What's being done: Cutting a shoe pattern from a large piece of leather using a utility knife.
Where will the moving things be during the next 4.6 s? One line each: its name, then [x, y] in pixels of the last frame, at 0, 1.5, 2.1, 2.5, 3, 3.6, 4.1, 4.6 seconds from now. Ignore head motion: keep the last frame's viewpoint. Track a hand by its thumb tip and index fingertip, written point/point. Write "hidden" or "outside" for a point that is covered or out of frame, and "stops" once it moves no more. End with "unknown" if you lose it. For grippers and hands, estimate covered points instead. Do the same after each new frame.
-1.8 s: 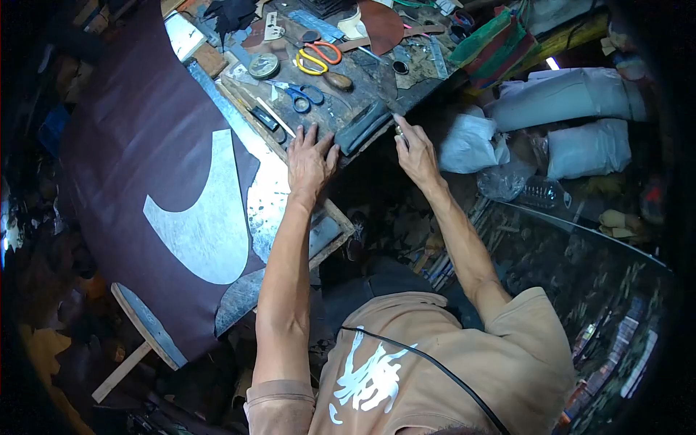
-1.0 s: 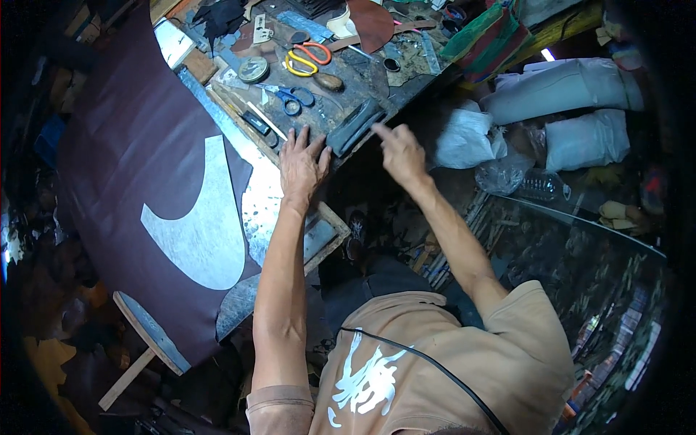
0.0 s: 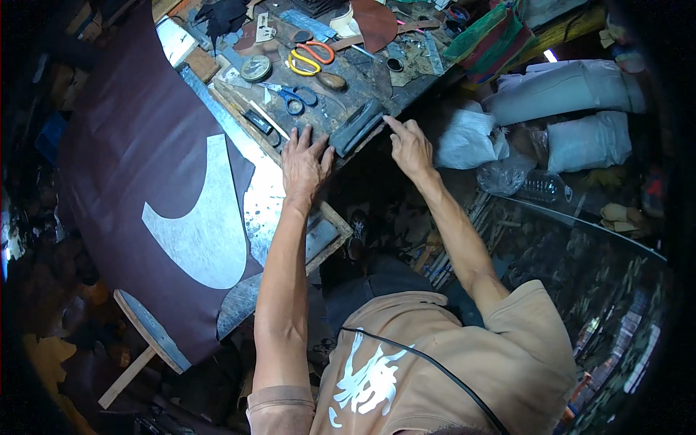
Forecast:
metal utility knife: [393, 130] [370, 152] [397, 136] [377, 139] [374, 142] [364, 152] [373, 143] [373, 144]
right hand: [395, 135]/[387, 118] [379, 155]/[362, 143] [394, 137]/[390, 118] [378, 142]/[376, 129] [374, 149]/[371, 133] [368, 159]/[362, 142] [376, 149]/[373, 134] [377, 150]/[373, 134]

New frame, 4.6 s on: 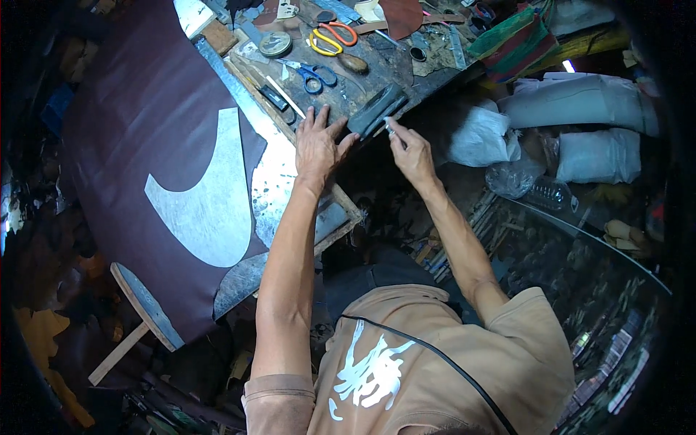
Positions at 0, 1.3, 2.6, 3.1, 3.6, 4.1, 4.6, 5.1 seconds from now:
metal utility knife: [389, 129] [387, 130] [401, 123] [440, 146] [383, 247] [307, 291] [196, 249] [163, 182]
left hand: [355, 136]/[344, 118] [353, 136]/[341, 118] [354, 136]/[342, 117] [367, 123]/[352, 107] [245, 172]/[240, 161] [176, 204]/[162, 186] [174, 181]/[171, 183] [171, 161]/[182, 159]
right hand: [393, 136]/[390, 120] [390, 138]/[386, 123] [401, 130]/[392, 119] [441, 128]/[439, 115] [378, 225]/[365, 219] [300, 281]/[295, 266] [203, 254]/[190, 240] [165, 190]/[166, 179]

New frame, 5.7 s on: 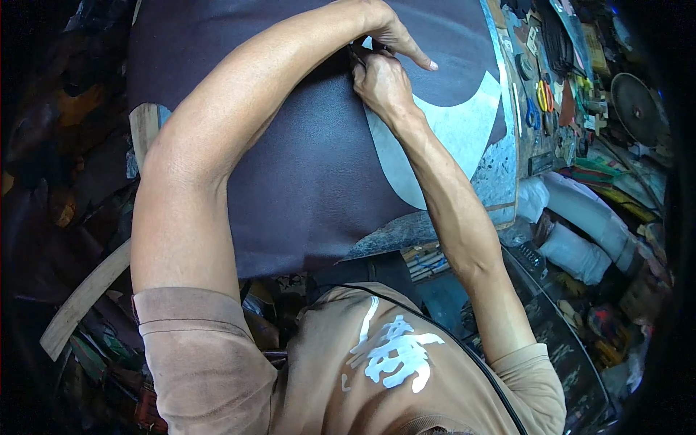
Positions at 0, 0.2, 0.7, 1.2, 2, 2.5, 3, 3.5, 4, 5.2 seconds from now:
metal utility knife: [358, 59] [358, 59] [359, 68] [377, 130] [402, 196] [413, 206] [431, 213] [443, 207] [454, 202] [478, 166]
left hand: [429, 65]/[389, 53] [428, 67]/[390, 53] [424, 70]/[391, 53] [366, 100]/[374, 74] [396, 144]/[399, 118] [406, 173]/[411, 121] [401, 176]/[411, 120] [399, 177]/[409, 120] [421, 192]/[410, 126] [448, 180]/[408, 133]
right hand: [358, 66]/[357, 54] [356, 65]/[362, 66] [361, 74]/[362, 64] [378, 136]/[378, 120] [403, 199]/[401, 184] [413, 211]/[409, 196] [437, 218]/[429, 205] [452, 212]/[441, 202] [463, 204]/[451, 197] [486, 164]/[473, 164]

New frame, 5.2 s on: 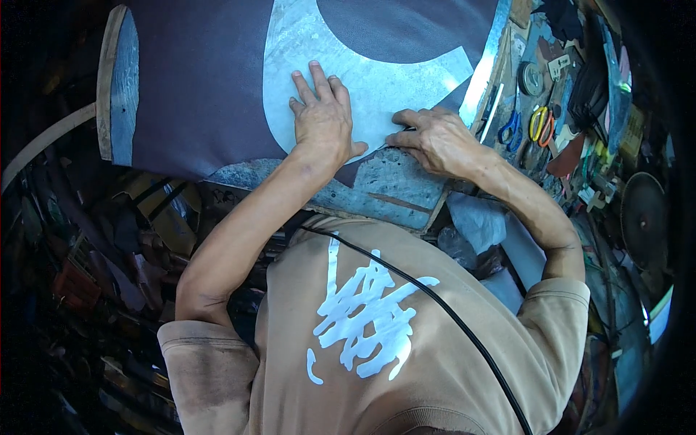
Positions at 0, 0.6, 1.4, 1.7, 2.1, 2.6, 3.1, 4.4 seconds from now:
metal utility knife: [398, 145] [393, 51] outside outside outside outside outside [333, 7]
left hand: [360, 146]/[328, 77] [329, 97]/[318, 70] [318, 52]/outside [318, 52]/outside unknown
right hand: [411, 148]/[393, 139] [397, 60]/[387, 36] outside outside outside outside outside [327, 8]/outside

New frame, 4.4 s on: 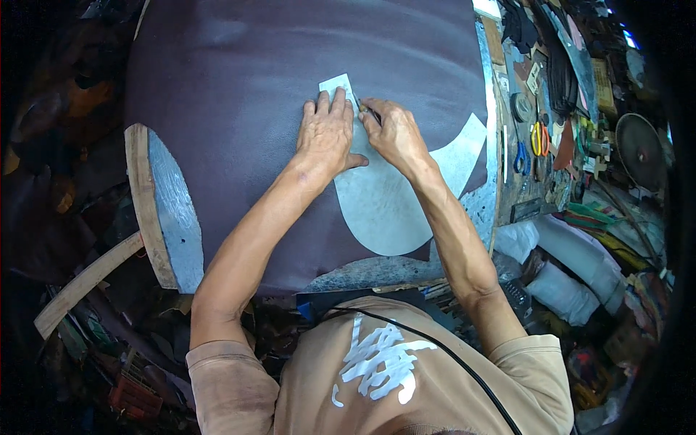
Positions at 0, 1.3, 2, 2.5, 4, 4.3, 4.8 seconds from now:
metal utility knife: [369, 112] [423, 158] [450, 142] [465, 120] [479, 127] [478, 126] [485, 137]
left hand: [360, 164]/[346, 103] [398, 207]/[388, 159] [396, 210]/[384, 162] [393, 213]/[381, 164] [441, 161]/[457, 130] stops
right hand: [366, 115]/[366, 101] [427, 164]/[419, 152] [458, 142]/[447, 133] [472, 121]/[461, 116] [481, 129]/[476, 117] [479, 128]/[475, 116] [487, 138]/[481, 129]

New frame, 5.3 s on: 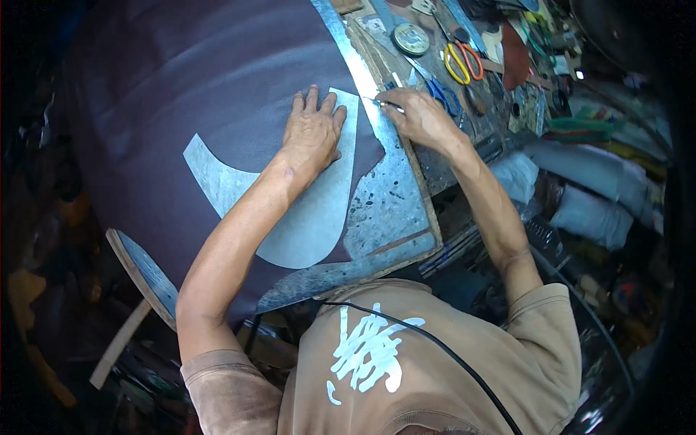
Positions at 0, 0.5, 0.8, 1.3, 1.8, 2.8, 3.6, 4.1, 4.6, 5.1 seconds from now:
metal utility knife: [388, 105] [374, 116] [371, 113] [366, 113] [358, 200] [347, 250] [373, 273] [397, 186] [390, 167] [520, 228]
thin maroon leather offcut: hidden hidden hidden hidden [373, 152] [373, 152] [373, 152] [373, 152] [389, 175] hidden
left hand: [335, 151]/[344, 107] [345, 165]/[355, 114] [343, 165]/[354, 114] [345, 166]/[356, 113] [345, 160]/[349, 114] [334, 227]/[348, 163] [346, 276]/[351, 235] [374, 261]/[382, 245] [430, 289]/[438, 270] [447, 396]/[451, 370]
right hand: [387, 108]/[383, 96] [369, 120]/[378, 106] [365, 116]/[373, 104] [363, 117]/[371, 106] [354, 200]/[364, 189] [341, 251]/[351, 241] [369, 252]/[369, 246] [383, 195]/[395, 173] [397, 177]/[395, 160] [515, 226]/[521, 218]

